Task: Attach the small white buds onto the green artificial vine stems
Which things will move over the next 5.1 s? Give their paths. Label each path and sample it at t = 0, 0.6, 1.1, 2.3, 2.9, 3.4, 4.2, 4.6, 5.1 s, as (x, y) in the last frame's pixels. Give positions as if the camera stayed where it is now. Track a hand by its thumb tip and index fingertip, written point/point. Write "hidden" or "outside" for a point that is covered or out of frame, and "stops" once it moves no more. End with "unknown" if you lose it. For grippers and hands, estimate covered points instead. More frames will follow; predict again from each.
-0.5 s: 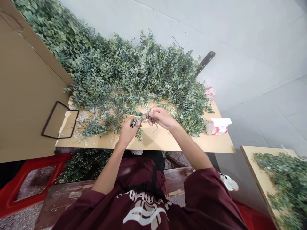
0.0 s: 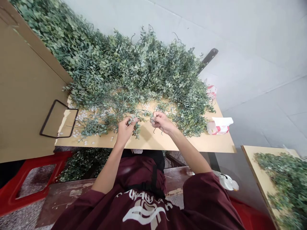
green artificial vine sprig: (134, 125) (135, 127) (135, 131) (136, 130) stops
green artificial vine sprig: (153, 119) (151, 112) hidden hidden hidden hidden hidden hidden hidden
pile of small white buds: hidden hidden (157, 110) (157, 110) (157, 110) (157, 110) (157, 110) (148, 107) hidden
left hand: (136, 118)/(137, 122) (136, 122)/(134, 116) (136, 127)/(136, 127) (136, 128)/(134, 123) (136, 128)/(133, 122) (136, 128)/(134, 121) stops
right hand: (151, 119)/(157, 119) (152, 109)/(156, 112) unknown

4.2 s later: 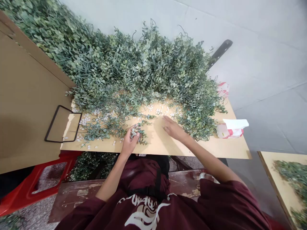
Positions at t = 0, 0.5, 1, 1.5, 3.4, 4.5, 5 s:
pile of small white buds: (160, 112) (151, 109) hidden hidden hidden hidden hidden
right hand: (164, 124)/(162, 116) (151, 111)/(154, 103) (135, 99)/(137, 95) (133, 102)/(133, 92) unknown

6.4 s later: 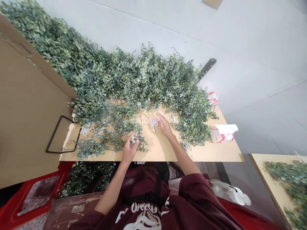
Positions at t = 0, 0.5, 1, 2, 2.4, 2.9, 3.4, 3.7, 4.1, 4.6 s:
green artificial vine sprig: (138, 141) (143, 142) (176, 143) (154, 155) (147, 154) (141, 152) (144, 149) (144, 150) (148, 152) (148, 154)
left hand: (138, 139)/(137, 133) (141, 141)/(142, 135) (136, 120)/(126, 108) (153, 160)/(150, 161) (146, 154)/(147, 155) (139, 151)/(139, 149) (141, 145)/(144, 145) (144, 146)/(145, 147) (146, 148)/(148, 150) (146, 148)/(147, 153)
right hand: (158, 118)/(155, 114) (148, 146)/(146, 141) (178, 147)/(175, 148) (155, 161)/(157, 152) (153, 156)/(153, 156) (150, 154)/(147, 152) (154, 131)/(155, 132) (154, 134)/(154, 136) (151, 146)/(150, 146) (150, 147)/(149, 147)

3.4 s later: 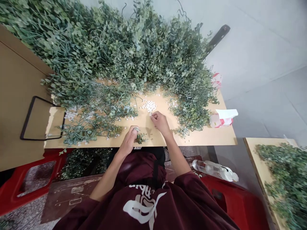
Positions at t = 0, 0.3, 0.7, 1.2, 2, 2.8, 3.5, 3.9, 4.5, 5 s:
green artificial vine sprig: (139, 135) (140, 136) (144, 138) (144, 140) (143, 139) (143, 138) (145, 136) (145, 138) (144, 139) (143, 140)
left hand: (136, 130)/(139, 131) (140, 132)/(141, 133) (142, 134)/(144, 136) (142, 134)/(143, 139) (142, 133)/(143, 138) (147, 140)/(144, 136) (146, 139)/(149, 136) (145, 138)/(148, 137) (146, 139)/(147, 140) (146, 139)/(147, 142)
right hand: (151, 117)/(151, 117) (151, 119)/(151, 121) (147, 132)/(147, 131) (146, 133)/(145, 133) (145, 132)/(144, 132) (162, 109)/(158, 111) (154, 124)/(153, 125) (152, 137)/(150, 136) (150, 136)/(149, 137) (149, 136)/(147, 137)

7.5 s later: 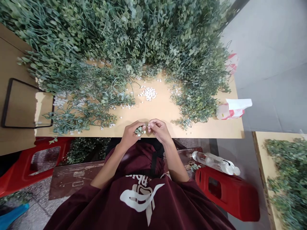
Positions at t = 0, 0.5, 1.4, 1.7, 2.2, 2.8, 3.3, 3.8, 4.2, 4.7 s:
green artificial vine sprig: (141, 131) (141, 131) (141, 132) (141, 132) (142, 131) (141, 131) (141, 130) (141, 134) (155, 153) hidden
left hand: (145, 128)/(148, 126) (146, 128)/(148, 128) (145, 128)/(148, 128) (145, 128)/(149, 128) (145, 129)/(149, 128) (144, 129)/(147, 130) (144, 128)/(146, 129) (145, 132)/(146, 133) (156, 161)/(162, 145) (118, 94)/(121, 85)
right hand: (150, 124)/(149, 125) (150, 123)/(149, 125) (150, 123)/(149, 125) (149, 123)/(149, 125) (148, 124)/(148, 126) (148, 124)/(147, 126) (148, 125)/(147, 124) (148, 129)/(147, 130) (163, 147)/(164, 148) (177, 142)/(176, 141)

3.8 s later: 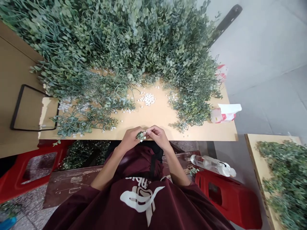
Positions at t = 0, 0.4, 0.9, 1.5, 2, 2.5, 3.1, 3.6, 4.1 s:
green artificial vine sprig: (141, 136) (154, 154) hidden hidden hidden hidden hidden hidden hidden
green artificial vine sprig: hidden hidden hidden (94, 47) (154, 132) (138, 132) (131, 126) (135, 129) (138, 133)
left hand: (144, 134)/(145, 135) (156, 162)/(161, 147) (121, 99)/(123, 91) (93, 68)/(87, 49) (148, 133)/(144, 126) (135, 128)/(133, 133) (135, 126)/(132, 121) (135, 126)/(138, 123) (138, 128)/(141, 129)
right hand: (148, 132)/(147, 132) (162, 149)/(163, 150) (175, 145)/(174, 144) (165, 152)/(161, 150) (150, 137)/(147, 132) (146, 135)/(143, 138) (148, 110)/(148, 106) (146, 108)/(147, 109) (144, 126)/(143, 126)

